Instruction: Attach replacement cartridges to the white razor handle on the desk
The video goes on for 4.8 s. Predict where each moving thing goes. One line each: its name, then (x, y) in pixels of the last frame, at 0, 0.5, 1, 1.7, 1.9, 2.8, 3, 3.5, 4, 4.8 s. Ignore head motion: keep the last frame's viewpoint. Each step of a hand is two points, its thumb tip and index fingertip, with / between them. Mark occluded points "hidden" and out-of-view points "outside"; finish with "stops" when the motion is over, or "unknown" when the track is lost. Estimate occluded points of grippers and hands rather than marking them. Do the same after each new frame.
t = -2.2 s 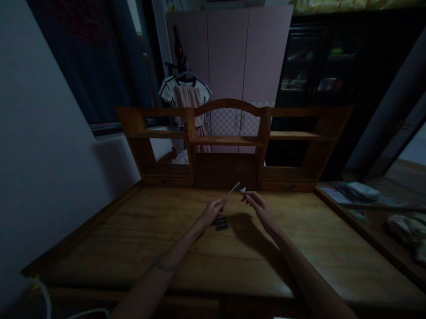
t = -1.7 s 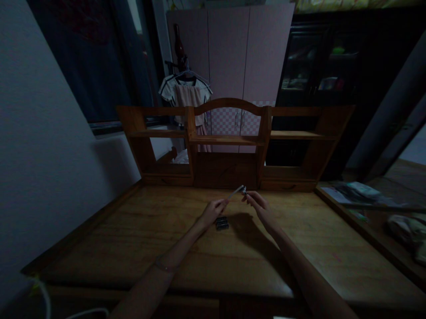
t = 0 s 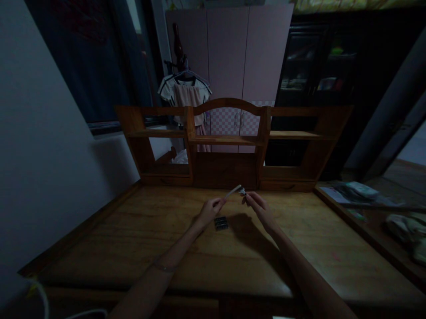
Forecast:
razor handle: (248, 195) (248, 195) (248, 196) (254, 203) stops
white toothbrush with dark bristles: (226, 198) (228, 198) (224, 197) (215, 198) (208, 209) (209, 206) stops
left hand: (226, 200)/(221, 209) (226, 201)/(222, 210) (224, 198)/(221, 209) (216, 195)/(215, 199) (212, 202)/(210, 207) (223, 229)/(225, 219) (222, 230)/(223, 218) (224, 233)/(224, 220) stops
right hand: (250, 197)/(244, 199) (250, 196)/(244, 200) (249, 196)/(243, 197) (252, 194)/(247, 193) (254, 193)/(249, 193) stops

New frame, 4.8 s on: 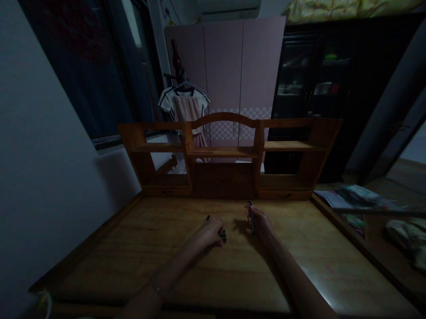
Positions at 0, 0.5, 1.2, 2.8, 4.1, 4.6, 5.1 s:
razor handle: (252, 217) (252, 217) (253, 218) (242, 215) (241, 214) (245, 213) (236, 221)
dark razor cartridge: (222, 236) (223, 235) (222, 236) (224, 211) (234, 218) (231, 219) (228, 219)
left hand: (222, 246)/(222, 233) (222, 246)/(222, 233) (222, 246)/(221, 236) (221, 210)/(223, 207) (231, 218)/(232, 222) (229, 217)/(230, 222) (227, 216)/(227, 221)
right hand: (251, 208)/(247, 207) (251, 208)/(247, 207) (251, 208)/(247, 207) (240, 212)/(238, 216) (236, 214)/(238, 219) (242, 208)/(237, 214) (235, 219)/(237, 229)

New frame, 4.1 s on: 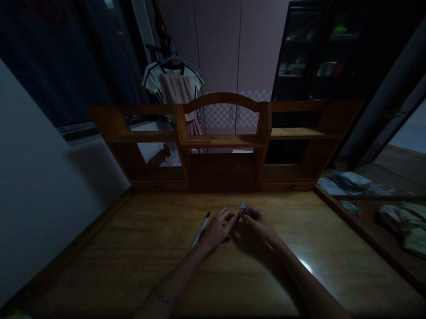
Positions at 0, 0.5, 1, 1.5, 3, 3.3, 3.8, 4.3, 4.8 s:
razor handle: (247, 212) (251, 211) (242, 221) (242, 220) (243, 225) (243, 227) (244, 228) (242, 225) (242, 221)
right hand: (241, 213)/(242, 217) (248, 206)/(242, 212) (241, 219)/(243, 229) (240, 219)/(243, 228) (243, 224)/(239, 234) (243, 225)/(239, 235) (244, 227)/(242, 237) (242, 225)/(242, 235) (241, 222)/(240, 231)

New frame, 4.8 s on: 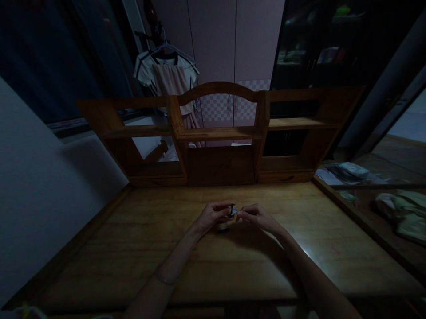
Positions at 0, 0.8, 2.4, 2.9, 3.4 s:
razor handle: (241, 213) (241, 213) (240, 210) (252, 202) (259, 201)
white toothbrush with dark bristles: (205, 210) (205, 210) (205, 210) (205, 210) (223, 252)
dark razor cartridge: (232, 210) (233, 210) (229, 206) (240, 189) (247, 189)
left hand: (231, 210)/(234, 204) (232, 209)/(235, 204) (228, 204)/(229, 201) (201, 220)/(199, 216) (221, 236)/(224, 231)
right hand: (240, 213)/(239, 222) (240, 213)/(244, 224) (240, 210)/(240, 215) (250, 199)/(245, 199) (261, 201)/(256, 202)

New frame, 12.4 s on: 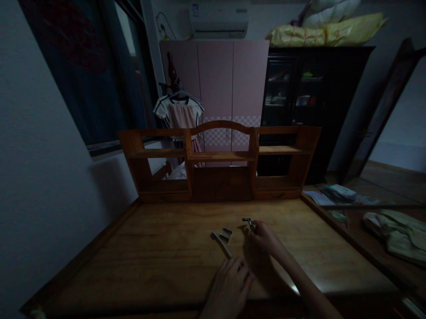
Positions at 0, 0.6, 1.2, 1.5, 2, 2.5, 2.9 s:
razor handle: (254, 229) (243, 208) (240, 209) stops
dark razor cartridge: (246, 220) (235, 200) (230, 205) (231, 204) (232, 207) stops
left hand: (249, 277)/(253, 279) (219, 221)/(217, 225) (225, 207)/(228, 209) (229, 210)/(229, 211) (230, 211)/(232, 213) stops
right hand: (251, 230)/(250, 224) (241, 212)/(237, 204) (240, 217)/(235, 213) (239, 217)/(235, 214) (237, 213)/(237, 216) stops

